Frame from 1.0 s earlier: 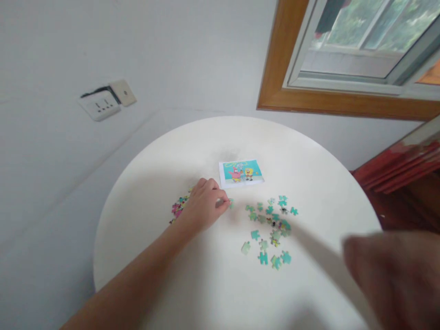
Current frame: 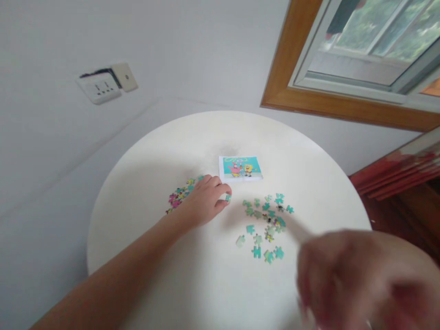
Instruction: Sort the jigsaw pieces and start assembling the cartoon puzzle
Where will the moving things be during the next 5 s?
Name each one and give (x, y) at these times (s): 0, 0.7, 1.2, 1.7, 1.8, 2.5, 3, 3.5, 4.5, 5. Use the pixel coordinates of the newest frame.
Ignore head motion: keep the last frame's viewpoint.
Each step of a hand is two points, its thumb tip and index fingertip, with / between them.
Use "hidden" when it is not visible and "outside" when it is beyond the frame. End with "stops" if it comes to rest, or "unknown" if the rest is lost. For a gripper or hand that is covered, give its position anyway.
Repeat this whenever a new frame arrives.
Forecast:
pale green jigsaw piece: (247, 204) (247, 204) (244, 202) (244, 201) (245, 200) (245, 202) (243, 198) (239, 198) (243, 198) (244, 198)

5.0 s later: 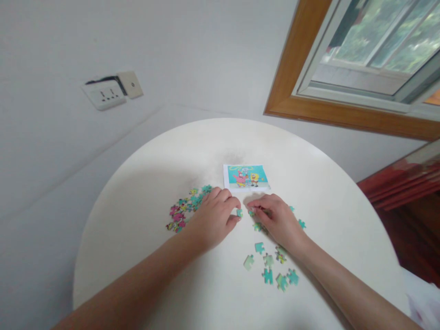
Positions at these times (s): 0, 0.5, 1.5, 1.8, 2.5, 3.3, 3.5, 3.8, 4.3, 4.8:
pale green jigsaw piece: (251, 210) (251, 209) (248, 207) (248, 210) (248, 211) (268, 199) (271, 201) stops
left hand: (237, 217)/(239, 212) (237, 217)/(239, 211) (238, 217)/(240, 210) (239, 217)/(240, 212) (239, 217)/(240, 212) (241, 214)/(247, 214) (240, 212)/(248, 214) (238, 211)/(247, 217) (241, 216)/(243, 211) (240, 217)/(243, 213)
right hand: (256, 209)/(247, 208) (258, 207)/(249, 208) (252, 208)/(247, 210) (251, 208)/(248, 212) (252, 207)/(251, 212) (270, 196)/(267, 200) (274, 194)/(272, 197) (291, 187)/(288, 191) (291, 193)/(285, 196) (276, 222)/(267, 226)

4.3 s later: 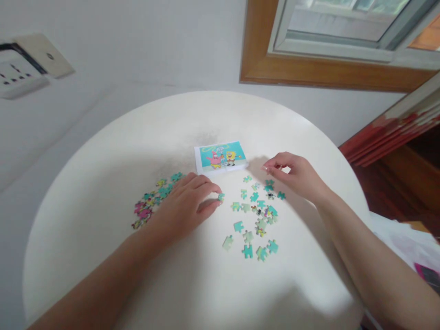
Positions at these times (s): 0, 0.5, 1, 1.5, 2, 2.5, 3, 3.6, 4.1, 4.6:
green and teal jigsaw piece: (261, 253) (261, 253) (261, 253) (261, 253) (261, 253) (263, 255) (246, 213) (228, 195) stops
right hand: (267, 168)/(262, 172) (253, 201)/(244, 206) (253, 197)/(244, 199) (262, 185)/(251, 187) (273, 242)/(262, 244) (271, 255)/(265, 263) (246, 217)/(246, 216) (230, 192)/(226, 194) (232, 189)/(227, 191) (239, 202)/(228, 199)

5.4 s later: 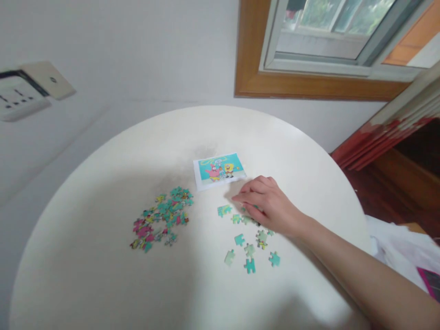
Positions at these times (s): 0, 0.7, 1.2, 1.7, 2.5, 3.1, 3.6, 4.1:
right hand: (244, 205)/(232, 202) (248, 204)/(238, 202) (255, 190)/(244, 187) (254, 195)/(243, 194) (247, 209)/(242, 204) (248, 210)/(242, 200) (247, 210)/(243, 204) (241, 211)/(239, 204)

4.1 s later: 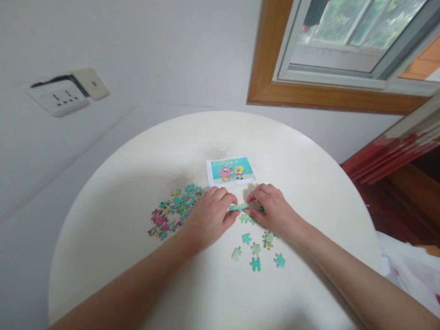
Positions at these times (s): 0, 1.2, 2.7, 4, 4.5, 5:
left hand: (237, 212)/(235, 207) (238, 211)/(235, 207) (236, 210)/(234, 206) (228, 210)/(232, 205) stops
right hand: (248, 211)/(247, 204) (245, 210)/(244, 205) (249, 205)/(245, 206) (258, 195)/(255, 186) (259, 193)/(257, 191) (261, 194)/(259, 194)

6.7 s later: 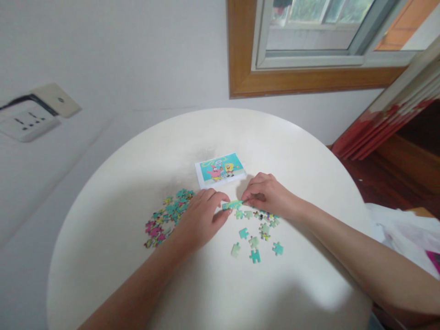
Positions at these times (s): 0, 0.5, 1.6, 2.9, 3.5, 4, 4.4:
pale green jigsaw piece: (243, 202) (244, 201) (251, 185) stops
light green jigsaw piece: (239, 214) (239, 214) (239, 214) (239, 214) (242, 218) (244, 205) (243, 204)
right hand: (247, 202)/(243, 202) (247, 204)/(243, 202) (252, 183)/(251, 186) (249, 219)/(246, 216) (247, 221)/(242, 217) (249, 209)/(245, 203) (248, 208)/(243, 204)

